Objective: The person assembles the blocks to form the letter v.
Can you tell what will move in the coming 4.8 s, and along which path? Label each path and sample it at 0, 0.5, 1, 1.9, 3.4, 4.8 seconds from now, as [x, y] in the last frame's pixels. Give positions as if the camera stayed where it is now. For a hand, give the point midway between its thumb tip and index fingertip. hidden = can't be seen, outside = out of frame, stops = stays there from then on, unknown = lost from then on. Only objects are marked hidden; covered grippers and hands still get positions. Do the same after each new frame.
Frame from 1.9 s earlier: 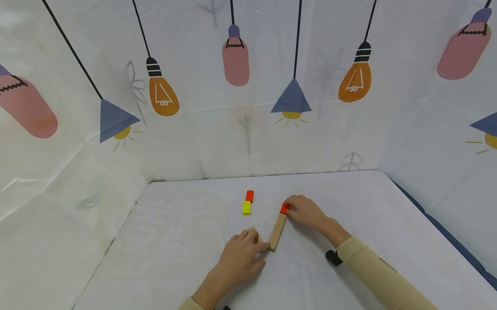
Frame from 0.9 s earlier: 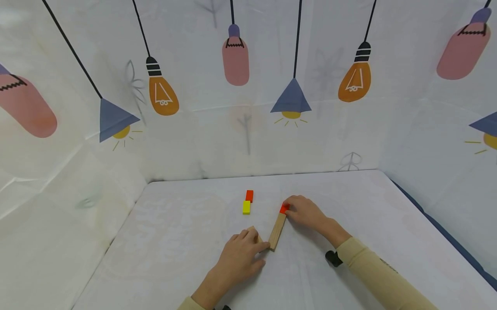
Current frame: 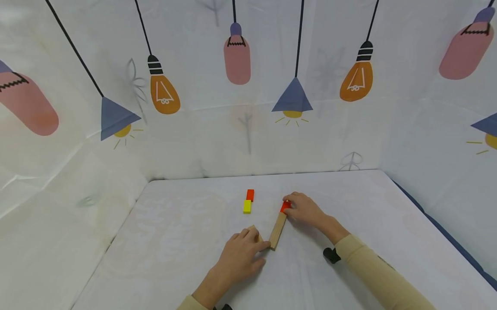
left hand: [268, 257] [268, 256] [270, 257] [260, 232] [250, 213] [248, 210]

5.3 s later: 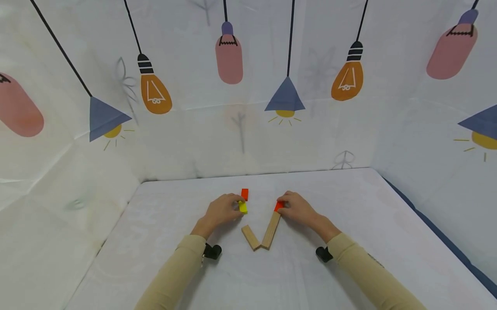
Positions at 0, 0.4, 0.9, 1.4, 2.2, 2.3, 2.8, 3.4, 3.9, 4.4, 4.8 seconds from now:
small yellow block: [243, 208] [243, 207] [240, 209] [239, 212] [240, 216] stops
left hand: [242, 210] [242, 210] [240, 211] [239, 215] [240, 219] stops

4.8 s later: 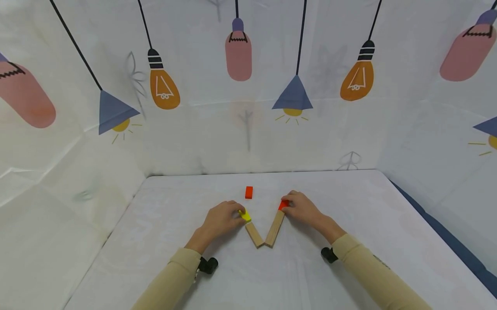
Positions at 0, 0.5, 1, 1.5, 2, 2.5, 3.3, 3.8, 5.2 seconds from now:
left hand: [244, 220] [246, 220] [246, 222] [245, 222] [245, 222] [245, 222] [245, 222] [246, 218] [237, 200]

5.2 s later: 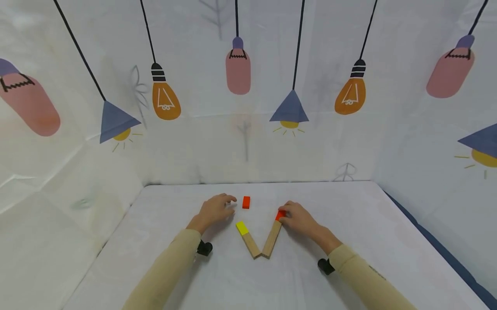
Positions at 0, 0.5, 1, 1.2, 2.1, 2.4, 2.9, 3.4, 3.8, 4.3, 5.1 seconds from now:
small red block: [246, 202] [246, 202] [246, 202] [246, 202] [247, 202] [247, 202] [247, 203] [245, 204] [243, 206] [241, 207] [238, 212]
left hand: [235, 209] [239, 206] [243, 205] [245, 205] [246, 208] [247, 208] [248, 208] [246, 209] [244, 210] [243, 213] [238, 217]

